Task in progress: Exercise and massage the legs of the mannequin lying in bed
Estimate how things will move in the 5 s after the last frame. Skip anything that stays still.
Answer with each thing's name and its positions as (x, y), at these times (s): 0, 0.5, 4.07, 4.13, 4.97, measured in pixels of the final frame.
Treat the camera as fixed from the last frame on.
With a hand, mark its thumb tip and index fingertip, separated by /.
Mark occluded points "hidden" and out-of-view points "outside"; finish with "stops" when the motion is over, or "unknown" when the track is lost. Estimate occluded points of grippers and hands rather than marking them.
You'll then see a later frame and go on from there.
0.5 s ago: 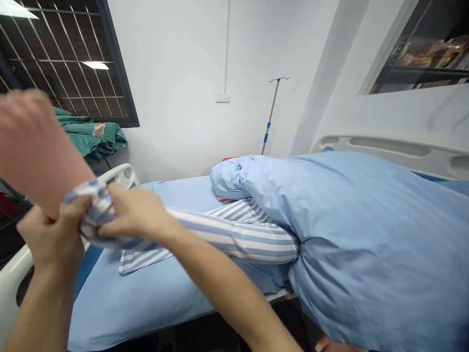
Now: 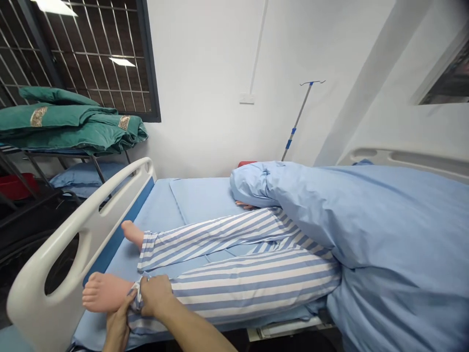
right hand: (140, 314)/(144, 282) (138, 304)/(142, 275) (141, 291)/(146, 267) (143, 296)/(148, 272) (134, 315)/(136, 275)

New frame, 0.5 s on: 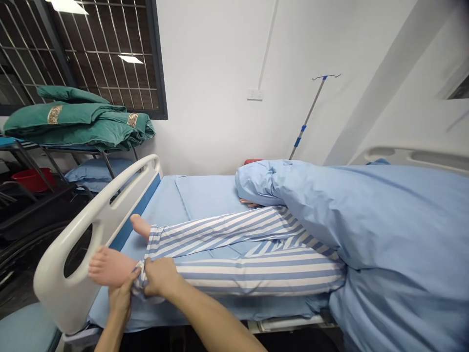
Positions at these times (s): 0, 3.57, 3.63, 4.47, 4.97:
right hand: (146, 290)/(149, 264) (149, 279)/(154, 257) (151, 284)/(155, 262) (143, 300)/(144, 264) unknown

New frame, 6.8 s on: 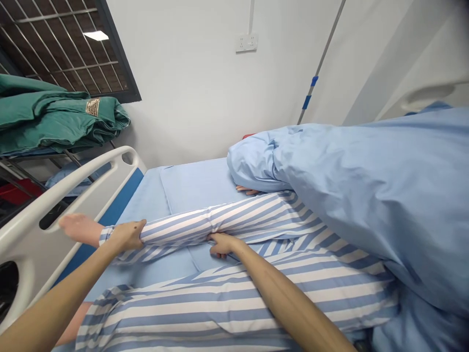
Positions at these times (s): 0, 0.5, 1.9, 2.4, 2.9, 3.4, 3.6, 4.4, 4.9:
mannequin leg in striped pajamas: (210, 221) (213, 209) (231, 179) (215, 220) (213, 223) (236, 178) (243, 173) (216, 209) (211, 234)
left hand: (140, 242)/(145, 229) (143, 243)/(146, 227) (185, 240)/(182, 226) (146, 262)/(151, 243) (147, 260)/(150, 244) (195, 240)/(184, 229) (203, 236)/(190, 227) (153, 260)/(152, 246) (143, 267)/(147, 250)

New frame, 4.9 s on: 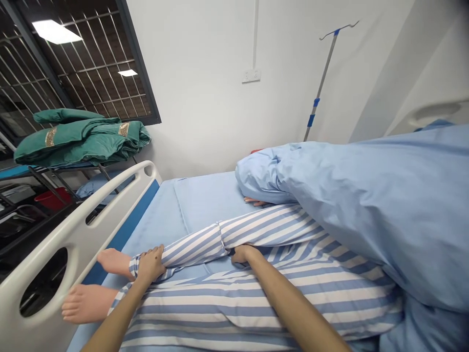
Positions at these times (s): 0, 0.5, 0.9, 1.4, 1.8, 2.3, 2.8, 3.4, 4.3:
mannequin leg in striped pajamas: (221, 237) (228, 205) (245, 184) (241, 188) (226, 213) (223, 226) (222, 230) (222, 230) (224, 234)
left hand: (160, 265)/(164, 250) (181, 250)/(176, 240) (212, 242)/(202, 233) (200, 247)/(195, 237) (162, 256)/(163, 242) (154, 254)/(158, 242) (156, 254)/(159, 242) (157, 247)/(160, 236) (177, 249)/(177, 231)
right hand: (235, 263)/(236, 256) (230, 224)/(231, 222) (244, 214)/(247, 202) (244, 217)/(245, 203) (234, 230)/(232, 227) (230, 245)/(233, 235) (231, 250)/(235, 244) (229, 249)/(233, 240) (230, 257)/(233, 249)

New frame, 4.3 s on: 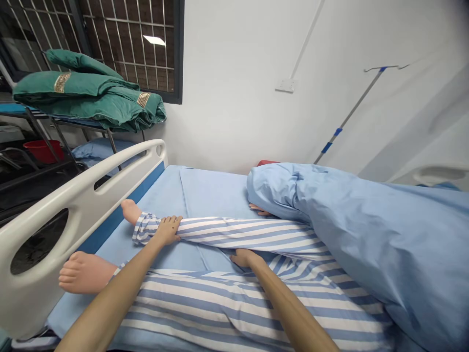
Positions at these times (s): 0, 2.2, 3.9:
mannequin leg in striped pajamas: (236, 308) (244, 301) (266, 322)
left hand: (179, 236)/(182, 218) (137, 296)/(160, 275) (134, 329)/(159, 289)
right hand: (231, 257)/(233, 250) outside unknown

